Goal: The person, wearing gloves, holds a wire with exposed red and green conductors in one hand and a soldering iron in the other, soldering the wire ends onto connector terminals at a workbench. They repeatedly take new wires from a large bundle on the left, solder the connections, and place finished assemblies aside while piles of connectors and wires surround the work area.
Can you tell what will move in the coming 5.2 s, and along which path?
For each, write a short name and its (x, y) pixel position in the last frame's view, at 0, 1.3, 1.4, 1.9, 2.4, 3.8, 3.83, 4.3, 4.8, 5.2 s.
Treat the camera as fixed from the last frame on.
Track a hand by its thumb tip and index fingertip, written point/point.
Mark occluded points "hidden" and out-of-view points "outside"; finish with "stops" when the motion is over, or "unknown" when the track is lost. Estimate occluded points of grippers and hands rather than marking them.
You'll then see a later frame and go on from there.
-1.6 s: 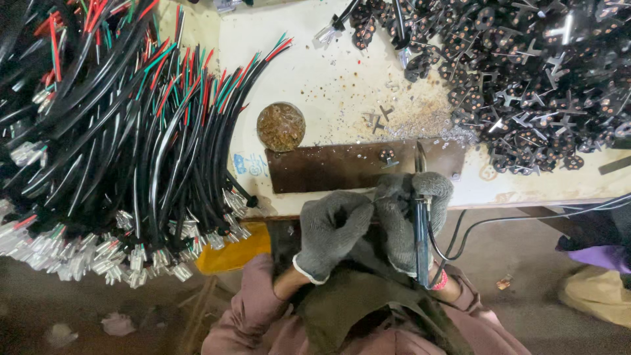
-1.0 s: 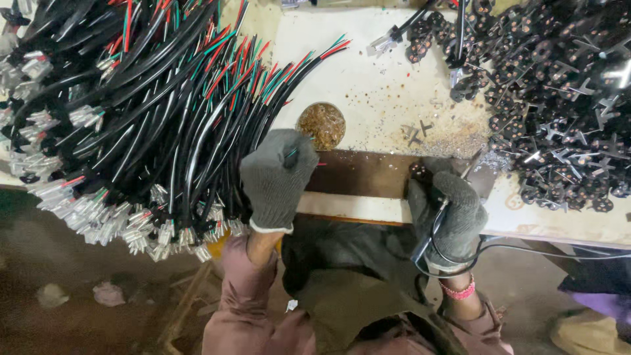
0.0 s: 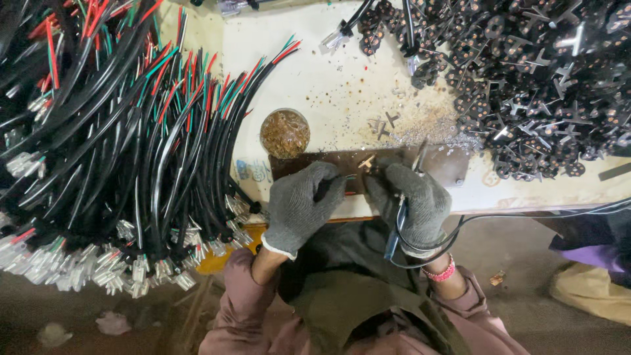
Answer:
soldering iron with blue handle: (404, 202) (414, 228) (415, 228) (409, 226) (413, 225) (409, 225) (408, 224) (410, 225) (476, 262) (428, 236)
black cable with red and green wires: (349, 177) (282, 221) (282, 220) (288, 212) (288, 213) (286, 214) (287, 214) (287, 212) (272, 228) (278, 226)
black connector disc with metal T-tab: (371, 166) (370, 165) (370, 165) (370, 165) (370, 165) (370, 165) (370, 165) (370, 165) (353, 174) (358, 173)
left hand: (344, 182)/(335, 176) (365, 181)/(362, 173) (365, 182)/(362, 173) (369, 179)/(364, 172) (369, 183)/(365, 177) (370, 186)/(361, 180) (369, 186)/(361, 178) (373, 200)/(362, 172) (356, 183)/(349, 183) (358, 183)/(352, 186)
right hand: (367, 180)/(392, 170) (396, 215)/(397, 203) (397, 210)/(398, 203) (391, 213)/(393, 203) (392, 213)/(396, 201) (386, 212)/(395, 197) (385, 212)/(394, 197) (387, 213)/(393, 201) (425, 221)/(430, 214) (424, 225)/(422, 215)

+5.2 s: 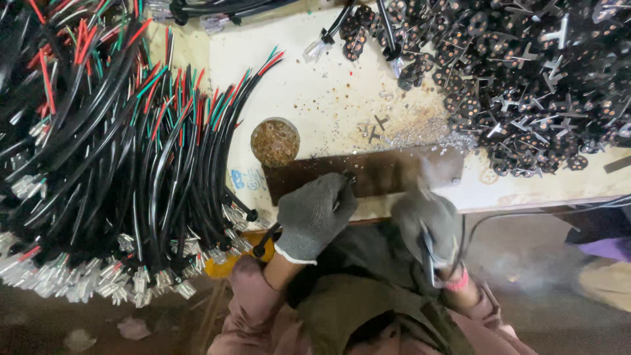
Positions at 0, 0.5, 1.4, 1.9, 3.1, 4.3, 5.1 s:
soldering iron with blue handle: (427, 237) (387, 193) (409, 213) (419, 214) (419, 243) (430, 229) (422, 216)
black cable with red and green wires: (270, 234) (270, 229) (348, 201) (352, 194) (361, 220) (369, 207) (231, 156)
black connector disc with metal T-tab: (348, 177) (352, 169) (353, 173) (357, 171) (368, 220) (371, 191) (216, 129)
left hand: (349, 188)/(343, 191) (354, 191)/(342, 182) (346, 211)/(342, 191) (344, 204)/(341, 194) (353, 229)/(353, 222) (362, 222)/(362, 211) (241, 154)/(234, 152)
right hand: (423, 226)/(421, 215) (363, 179)/(373, 168) (369, 201)/(382, 186) (380, 203)/(400, 183) (387, 233)/(384, 225) (384, 217)/(409, 200) (390, 196)/(395, 188)

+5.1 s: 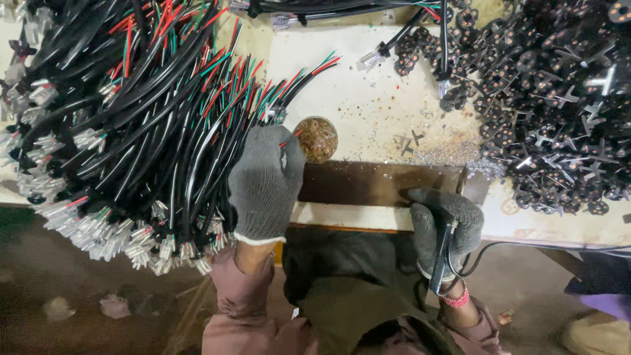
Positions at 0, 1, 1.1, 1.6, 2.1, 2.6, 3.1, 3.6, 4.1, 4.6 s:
soldering iron with blue handle: (449, 231) (428, 223) (428, 225) (425, 219) (451, 244) (421, 247) stops
black cable with red and green wires: (283, 143) (386, 195) (385, 195) (388, 190) (307, 225) (310, 220) stops
black connector disc with metal T-tab: (275, 115) (392, 188) (391, 188) (393, 182) stops
left hand: (291, 143)/(288, 140) (376, 203)/(380, 189) (376, 202)/(377, 189) (381, 199)/(384, 185) (383, 199)/(383, 186) (385, 196)/(384, 187) (385, 195)/(384, 190) (387, 199)/(385, 190) (390, 204)/(384, 189) (390, 205)/(382, 192)
right hand: (419, 207)/(427, 200) (398, 199)/(416, 189) (396, 202)/(409, 192) (394, 202)/(410, 190) (418, 224)/(416, 198) (403, 236)/(408, 225) (406, 227)/(411, 221) (405, 233)/(412, 221) (404, 228)/(412, 216) (405, 230)/(407, 219)

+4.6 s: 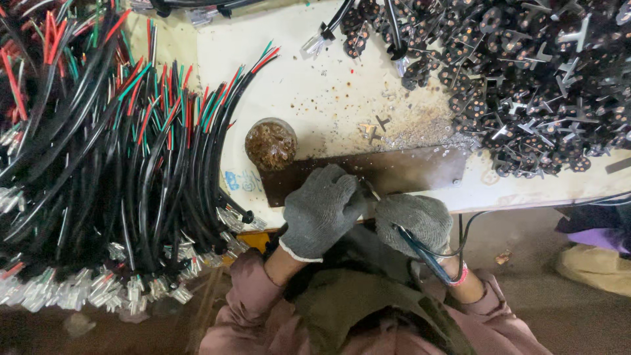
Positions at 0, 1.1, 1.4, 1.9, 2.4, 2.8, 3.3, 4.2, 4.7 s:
soldering iron with blue handle: (404, 233) (407, 217) (419, 224) (413, 199) (428, 207) (451, 246) (398, 227) (424, 224) (417, 219)
black cable with red and green wires: (280, 232) (330, 190) (331, 189) (330, 191) (331, 191) (331, 191) (332, 190) (279, 244) (277, 244)
black connector disc with metal T-tab: (360, 178) (332, 190) (334, 188) (333, 190) (333, 189) (333, 188) (334, 187) (363, 193) (360, 192)
black connector disc with metal T-tab: hidden (376, 174) (381, 179) (375, 173) (389, 174) (380, 196) (382, 183) (376, 164) (376, 164)
left hand: (363, 203)/(352, 191) (330, 201)/(321, 202) (331, 200)/(323, 196) (329, 199)/(323, 197) (329, 199)/(323, 196) (329, 198)/(325, 196) (330, 194)/(323, 195) (358, 205)/(353, 202) (354, 207)/(351, 198)
right hand: (384, 220)/(384, 210) (395, 187)/(397, 187) (385, 194)/(410, 191) (373, 176)/(393, 168) (389, 184)/(406, 168) (394, 211)/(428, 203) (387, 212)/(375, 193) (402, 201)/(403, 192) (394, 210)/(397, 200)

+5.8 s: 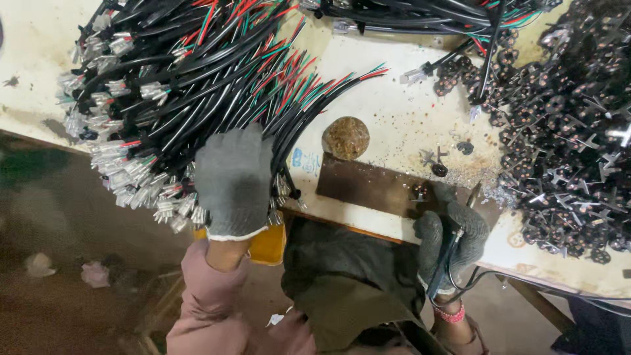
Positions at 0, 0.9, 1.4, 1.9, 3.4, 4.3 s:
soldering iron with blue handle: (456, 240) (462, 281) (435, 247) (440, 249) (440, 251) (432, 227)
black cable with red and green wires: hidden (387, 245) (386, 219) (396, 220) (398, 233) (337, 149)
left hand: (264, 143)/(255, 148) (370, 258)/(374, 249) (374, 225)/(375, 220) (385, 231)/(389, 216) (387, 236)/(390, 233) (334, 158)/(327, 154)
right hand: (431, 218)/(451, 212) (437, 245)/(440, 228) (405, 233)/(423, 220) (397, 230)/(413, 225) (402, 236)/(416, 226) (405, 203)/(424, 199)

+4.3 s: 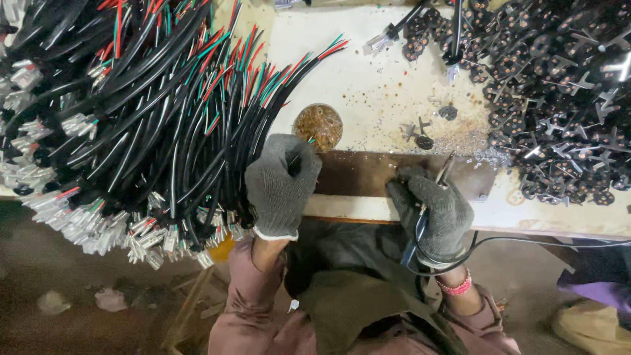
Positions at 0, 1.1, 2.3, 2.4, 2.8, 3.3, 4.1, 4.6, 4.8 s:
soldering iron with blue handle: (426, 209) (444, 221) (421, 239) (422, 239) (423, 237) (418, 234) (423, 237) (417, 235) (414, 233)
black cable with red and green wires: (309, 144) (370, 179) (380, 177) (382, 176) (382, 175) (385, 176) (295, 217) (298, 214) (296, 211)
black connector disc with metal T-tab: (402, 176) (387, 173) stops
left hand: (308, 155)/(299, 153) (363, 182)/(357, 177) (375, 185)/(372, 177) (376, 184)/(373, 176) (376, 186)/(373, 178) (384, 183)/(382, 173) stops
right hand: (393, 188)/(412, 181) (393, 202)/(433, 189) (408, 230)/(411, 215) (408, 228)/(409, 213) (407, 220)/(408, 207) (403, 215)/(403, 209) (401, 219)/(406, 210) (399, 225)/(402, 213) (397, 224)/(401, 212)

